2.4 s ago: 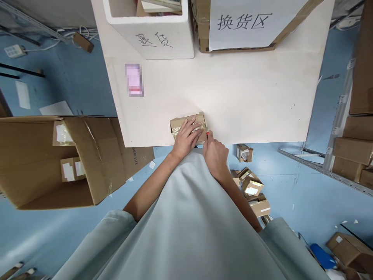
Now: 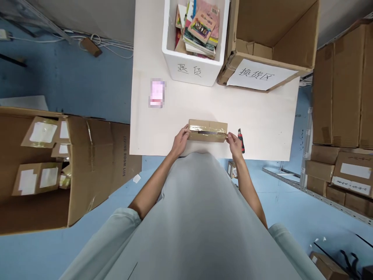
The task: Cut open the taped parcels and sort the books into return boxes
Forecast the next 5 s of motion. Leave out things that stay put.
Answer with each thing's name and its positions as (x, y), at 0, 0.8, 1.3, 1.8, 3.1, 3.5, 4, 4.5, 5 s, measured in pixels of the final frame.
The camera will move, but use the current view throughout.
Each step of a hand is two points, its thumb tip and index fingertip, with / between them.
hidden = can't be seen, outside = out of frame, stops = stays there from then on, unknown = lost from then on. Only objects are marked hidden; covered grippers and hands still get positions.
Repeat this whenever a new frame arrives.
pink book: hidden hidden hidden (218, 129) (216, 131) (221, 124) (228, 119) (230, 103) (218, 112)
left hand: (187, 131)/(191, 133) (196, 146)/(189, 131) (195, 141)/(193, 126) (201, 139)/(199, 137) (215, 132)/(215, 136) (220, 126)/(215, 125) (226, 126)/(216, 122) (223, 117)/(216, 118) (210, 89)/(207, 79)
right hand: (229, 133)/(227, 132) (222, 118)/(222, 126) (226, 120)/(227, 121) (220, 140)/(219, 135) (218, 143)/(221, 130) (224, 137)/(228, 126) (244, 116)/(240, 113) (260, 80)/(248, 83) (232, 138)/(225, 132)

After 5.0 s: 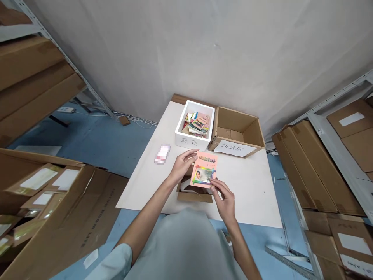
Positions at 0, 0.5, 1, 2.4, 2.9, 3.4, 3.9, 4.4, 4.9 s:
pink book: (204, 170) (211, 166) (214, 169) (207, 169) (206, 170) (206, 170) (208, 178) (198, 175) (196, 117)
left hand: (199, 157)/(199, 151) (213, 167)/(211, 162) (209, 173)/(207, 171) (210, 175)/(206, 166) (212, 183)/(212, 175) (204, 169)/(201, 161) (205, 166)/(204, 167) (198, 169)/(197, 168) (188, 164)/(189, 159)
right hand: (212, 188)/(208, 183) (208, 180)/(210, 173) (221, 176)/(217, 169) (223, 172)/(223, 165) (211, 175)/(210, 170) (218, 172)/(215, 167) (221, 171)/(219, 168) (208, 172)/(206, 172) (216, 168)/(215, 168)

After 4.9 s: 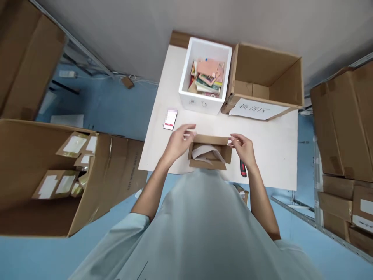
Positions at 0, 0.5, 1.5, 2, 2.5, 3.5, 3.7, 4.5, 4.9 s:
small cardboard parcel with flaps: (209, 152) (209, 154) (212, 155) (209, 152) (214, 159) (286, 251) (299, 268) hidden hidden
white wrapping sheet: (207, 152) (210, 151) (209, 155) (215, 157) (215, 157) (215, 157) (215, 157) hidden hidden
left hand: (195, 134)/(196, 128) (199, 155)/(203, 152) (202, 153)/(204, 148) (195, 154)/(189, 150) (191, 158)/(194, 154) (307, 250)/(302, 240) (305, 248)/(302, 241) (229, 206)/(226, 197) (137, 211)/(141, 198)
right hand: (230, 138)/(228, 137) (218, 155)/(215, 149) (212, 157)/(209, 155) (236, 154)/(231, 153) (240, 173)/(231, 164) unknown

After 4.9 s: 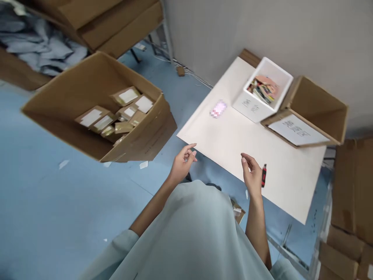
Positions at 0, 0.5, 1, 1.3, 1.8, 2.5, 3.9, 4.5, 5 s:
bulky parcel with yellow tape: hidden (123, 146) (123, 146) (123, 146) (123, 146) (123, 146) (122, 142) (82, 104) (102, 84)
left hand: (196, 151)/(197, 146) (120, 133)/(123, 129) (89, 109)/(92, 114) (91, 109)/(95, 116) (123, 125)/(122, 128) (131, 124)/(132, 124) (117, 142)/(118, 143) (75, 110)/(79, 113) (110, 112)/(113, 111)
right hand: (243, 158)/(240, 155) (159, 115)/(164, 116) (127, 94)/(132, 99) (129, 99)/(132, 103) (134, 111)/(138, 112) (133, 114)/(137, 114) unknown

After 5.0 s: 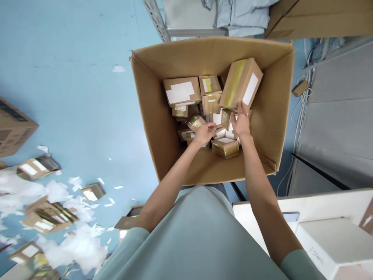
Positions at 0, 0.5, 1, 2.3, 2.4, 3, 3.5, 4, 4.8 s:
wide parcel with overlapping white labels: (182, 91) (182, 91) (185, 103) (184, 113) (184, 106) (237, 85) (235, 88) stops
small parcel with yellow tape across label: (180, 110) (180, 110) (180, 110) (180, 110) (180, 110) (180, 110) (180, 110) (180, 110) (177, 99)
left hand: (214, 128)/(217, 126) (186, 106)/(180, 94) (186, 120)/(185, 107) (179, 121)/(170, 117) (177, 117)/(170, 114) (206, 126)/(207, 123) (196, 132)/(192, 124) (196, 140)/(199, 133) (182, 122)/(181, 116)
right hand: (232, 112)/(235, 101) (213, 124)/(211, 119) (195, 114)/(193, 106) (188, 122)/(192, 116) (190, 118)/(192, 109) (239, 107)/(243, 97) (209, 130)/(206, 128) (200, 130)/(201, 127) (183, 125)/(181, 117)

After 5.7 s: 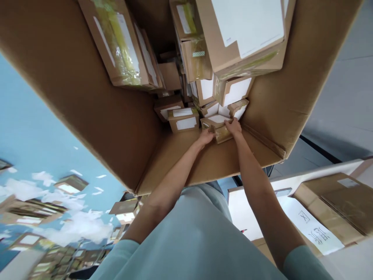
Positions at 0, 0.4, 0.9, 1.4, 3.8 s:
small parcel with clear tape: (217, 128) (216, 143) hidden (303, 276) hidden
small parcel with yellow tape across label: (117, 43) (117, 43) (117, 43) (117, 43) (138, 93)
left hand: (221, 133)/(218, 130) (199, 132)/(196, 122) (300, 266)/(309, 258) (252, 229)/(250, 228) (135, 144)/(116, 126)
right hand: (224, 121)/(231, 117) (222, 129)/(225, 123) (309, 268)/(317, 247) (254, 235)/(259, 226) (173, 119)/(167, 110)

